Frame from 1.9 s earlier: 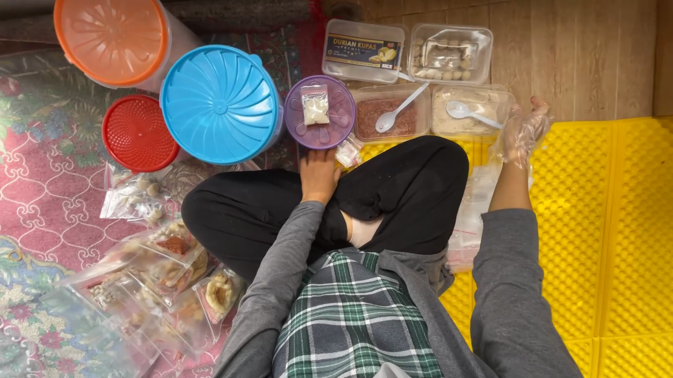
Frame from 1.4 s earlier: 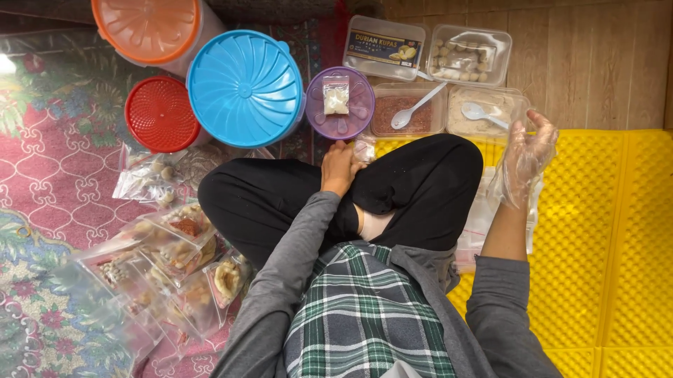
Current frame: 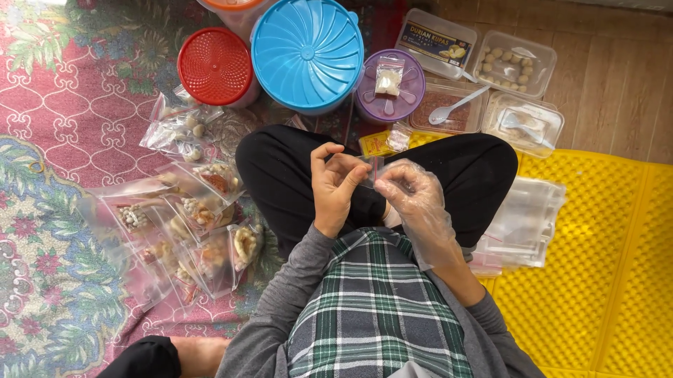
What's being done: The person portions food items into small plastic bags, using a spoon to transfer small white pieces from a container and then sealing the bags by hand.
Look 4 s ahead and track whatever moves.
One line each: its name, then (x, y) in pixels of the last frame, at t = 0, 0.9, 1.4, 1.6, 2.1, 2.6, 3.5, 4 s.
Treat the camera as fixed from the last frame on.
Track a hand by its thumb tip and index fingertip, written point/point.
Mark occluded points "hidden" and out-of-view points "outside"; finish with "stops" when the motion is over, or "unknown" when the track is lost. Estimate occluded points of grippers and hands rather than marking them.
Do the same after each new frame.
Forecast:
small clear zip bag: (373, 171) (388, 181) (398, 180) (400, 182) (403, 182) (403, 182) (392, 169) (396, 170)
left hand: (364, 167)/(339, 146) (386, 176)/(382, 173) (385, 183)/(389, 177) (387, 184)/(391, 179) (393, 190)/(393, 183) (397, 190)/(392, 185) (392, 181)/(388, 181) (397, 180)/(396, 170)
right hand: (371, 181)/(376, 183) (382, 179)/(389, 138) (389, 180)/(398, 159) (391, 182)/(400, 160) (392, 184)/(402, 162) (392, 181)/(404, 163) (396, 175)/(398, 184) (398, 170)/(402, 175)

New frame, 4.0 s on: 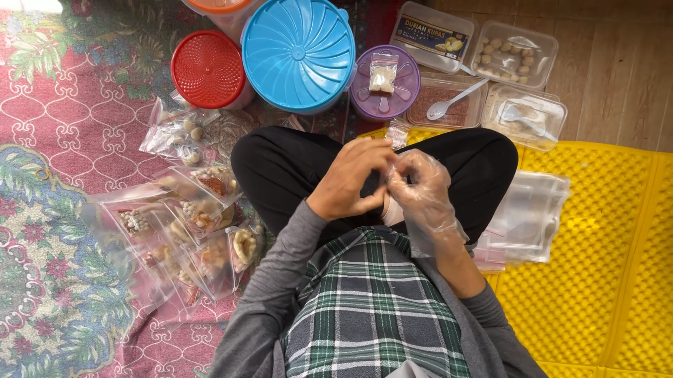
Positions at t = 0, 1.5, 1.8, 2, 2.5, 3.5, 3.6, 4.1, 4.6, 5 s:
small clear zip bag: (389, 171) (376, 162) (379, 156) (382, 152) (386, 143) (360, 129) (360, 131) (366, 118) (383, 63) (387, 50)
plastic lid with durian label: (432, 37) (432, 37) (432, 37) (432, 37) (432, 37) (443, 16) (443, 9) (546, 85) (559, 77) (559, 77)
white plastic spoon: (464, 68) (464, 68) (464, 68) (464, 68) (464, 68) (464, 68) (464, 68) (464, 68) (447, 43) (475, 8)
left hand: (391, 181)/(388, 171) (387, 172)/(391, 144) (384, 156)/(402, 148) (386, 157)/(401, 154) (383, 137)/(391, 135) (347, 110)/(362, 113) (347, 111)/(362, 114) (352, 100)/(366, 103) (375, 44)/(382, 44) (379, 31)/(385, 33)
right hand: (391, 170)/(396, 176) (394, 164)/(383, 159) (391, 179)/(380, 165) (392, 176)/(385, 167) (403, 143)/(398, 126) (427, 42)/(427, 49) (434, 35)/(435, 43) (526, 119)/(530, 121) (456, 63)/(466, 59) (478, 33)/(485, 39)

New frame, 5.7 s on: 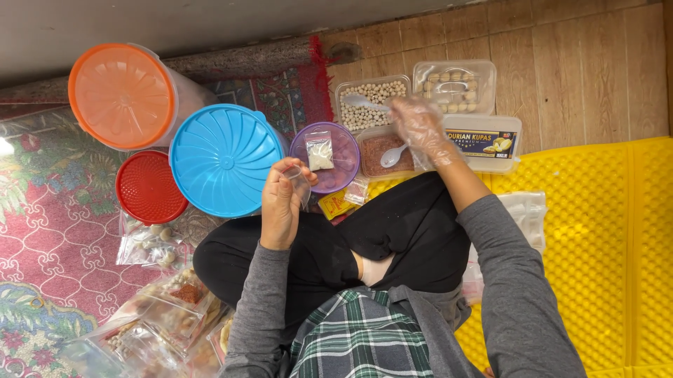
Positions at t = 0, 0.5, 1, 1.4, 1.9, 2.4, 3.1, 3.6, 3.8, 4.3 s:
small clear zip bag: (299, 184) (294, 179) (303, 164) (311, 155) (333, 132) (365, 113) (356, 116) (324, 111) (328, 113) (348, 127)
white plastic spoon: (373, 105) (387, 109) (388, 110) (387, 106) (402, 102) (427, 100) (431, 100) (385, 109) (386, 110) (429, 105)
left hand: (283, 176)/(296, 161) (280, 172)/(294, 156) (295, 161)/(300, 146) (310, 156)/(308, 138) (355, 136)/(339, 113) (387, 124)/(369, 99) (377, 119)/(356, 96) (337, 115)/(315, 95) (343, 120)/(321, 99) (372, 131)/(352, 106)
right hand: (385, 119)/(392, 120) (393, 104)/(388, 100) (396, 116)/(400, 108) (400, 97)/(392, 98) (439, 99)/(423, 98) (478, 83)/(456, 87) (461, 89)/(446, 95) (403, 101)/(393, 101) (410, 102)/(399, 104) (473, 91)/(456, 95)

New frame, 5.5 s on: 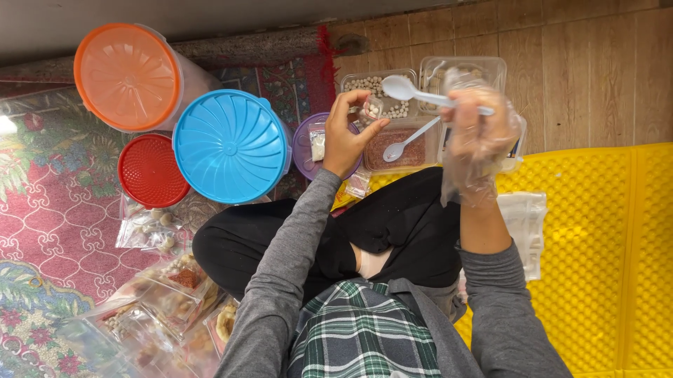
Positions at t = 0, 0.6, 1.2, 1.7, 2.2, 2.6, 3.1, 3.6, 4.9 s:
small clear zip bag: (368, 111) (336, 110) (338, 108) (359, 110) (344, 134) (356, 175) (337, 234) (324, 264) (326, 289)
white plastic spoon: (427, 97) (399, 105) (413, 96) (416, 100) (395, 107) stops
left hand: (388, 118)/(367, 93) (323, 103)/(345, 90) (334, 104)/(339, 89) (374, 113)/(363, 88) (328, 125)/(360, 112) (344, 174)/(370, 165) (317, 261)/(344, 248) (320, 302)/(311, 263) (309, 309)/(311, 301)
right hand: (466, 94)/(448, 99) (419, 99)/(412, 97) (448, 93)/(435, 91) (451, 105)/(438, 99) (421, 126)/(441, 103) (404, 166)/(404, 144) (325, 260)/(326, 246) (320, 292)/(325, 288) (307, 319)/(313, 313)

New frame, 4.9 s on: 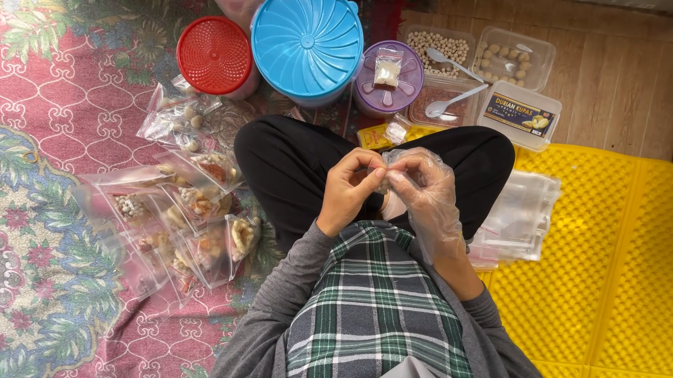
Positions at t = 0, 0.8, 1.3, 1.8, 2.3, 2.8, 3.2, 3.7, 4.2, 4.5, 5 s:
small clear zip bag: (382, 181) (383, 182) (379, 172) (379, 169) (403, 75) (394, 70) (402, 68) stops
left hand: (385, 168)/(385, 167) (382, 165)/(381, 166) (392, 183)/(387, 171) (394, 178)/(389, 163) (345, 144)/(345, 135) (340, 137)/(345, 130) (345, 140)/(348, 137) (369, 134)/(384, 113) (374, 136)/(380, 128) (377, 136)/(383, 129) (378, 138)/(382, 133)
right hand: (386, 171)/(391, 170) (391, 169)/(395, 178) (396, 161)/(400, 168) (387, 159)/(390, 161) (417, 62)/(416, 57) (413, 50)/(413, 42) (544, 149)/(549, 143) (498, 256)/(501, 256) (481, 221)/(491, 223) (505, 232)/(511, 234) (487, 191)/(492, 189)

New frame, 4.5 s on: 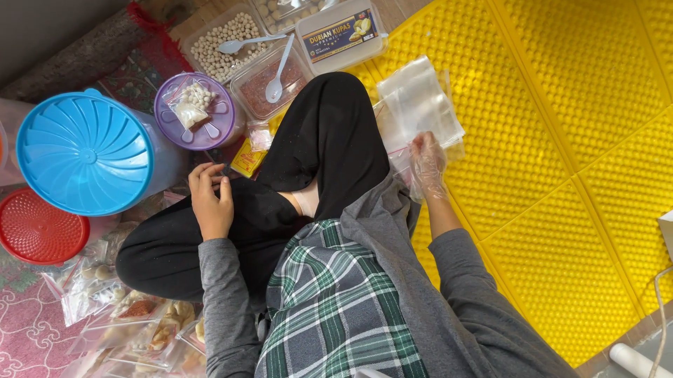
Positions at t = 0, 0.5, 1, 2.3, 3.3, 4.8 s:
clear zip bag with red strip: hidden (395, 107) (415, 93) (253, 199) (238, 240) (244, 236)
left hand: (224, 177)/(222, 167) (226, 177)/(225, 170) (226, 179)/(226, 171) (267, 197)/(260, 203) (234, 241)/(238, 227) (243, 230)/(241, 226)
right hand: (412, 143)/(417, 141) (374, 120)/(377, 114) (435, 86)/(437, 87) (398, 112)/(405, 91) (218, 236)/(232, 231) (227, 229)/(237, 228)

